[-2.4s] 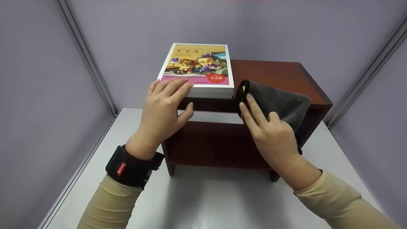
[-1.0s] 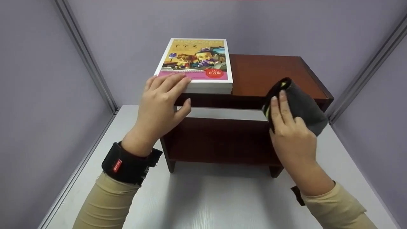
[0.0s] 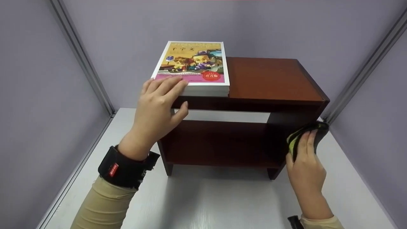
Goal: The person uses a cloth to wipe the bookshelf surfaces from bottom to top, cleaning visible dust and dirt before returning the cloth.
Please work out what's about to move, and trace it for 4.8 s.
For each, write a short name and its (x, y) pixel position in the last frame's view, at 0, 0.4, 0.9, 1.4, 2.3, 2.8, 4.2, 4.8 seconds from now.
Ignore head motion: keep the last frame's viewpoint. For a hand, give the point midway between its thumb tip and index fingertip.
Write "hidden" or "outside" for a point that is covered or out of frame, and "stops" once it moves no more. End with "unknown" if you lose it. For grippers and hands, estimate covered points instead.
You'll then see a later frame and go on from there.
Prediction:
gray and yellow-green cleaning cloth: (306, 137) (286, 165) (275, 178) (273, 187) (285, 190) (306, 146) (293, 158) (280, 174)
right hand: (297, 142) (278, 169) (271, 181) (267, 186) (288, 168) (313, 126) (287, 157) (275, 173)

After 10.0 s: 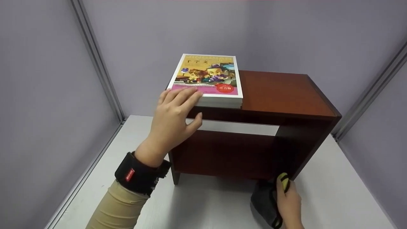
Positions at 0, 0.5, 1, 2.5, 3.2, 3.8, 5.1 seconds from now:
gray and yellow-green cleaning cloth: (268, 200) (237, 199) (207, 196) (187, 195) (228, 196) (270, 199) (238, 198)
right hand: (278, 180) (240, 176) (207, 175) (189, 171) (234, 175) (281, 179) (245, 176)

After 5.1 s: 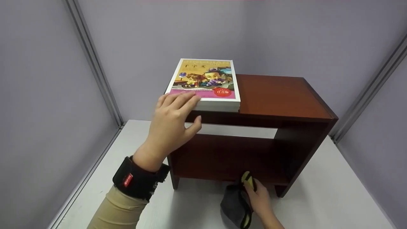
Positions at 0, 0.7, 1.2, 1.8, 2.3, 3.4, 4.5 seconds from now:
gray and yellow-green cleaning cloth: (237, 202) (216, 205) (214, 199) (159, 148) (167, 134) (175, 168) (180, 191)
left hand: (199, 106) (221, 182) (214, 184) (149, 141) (157, 121) (166, 157) (169, 183)
right hand: (244, 179) (219, 182) unknown

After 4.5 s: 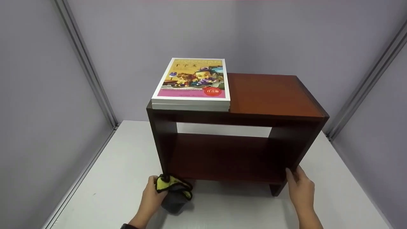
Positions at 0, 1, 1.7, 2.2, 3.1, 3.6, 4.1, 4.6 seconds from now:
gray and yellow-green cleaning cloth: (174, 192) (167, 180) (159, 133) (158, 126) (166, 159) (172, 181) (174, 193) (175, 189)
left hand: (163, 184) (158, 167) (146, 122) (145, 111) (153, 148) (162, 172) (164, 184) (163, 182)

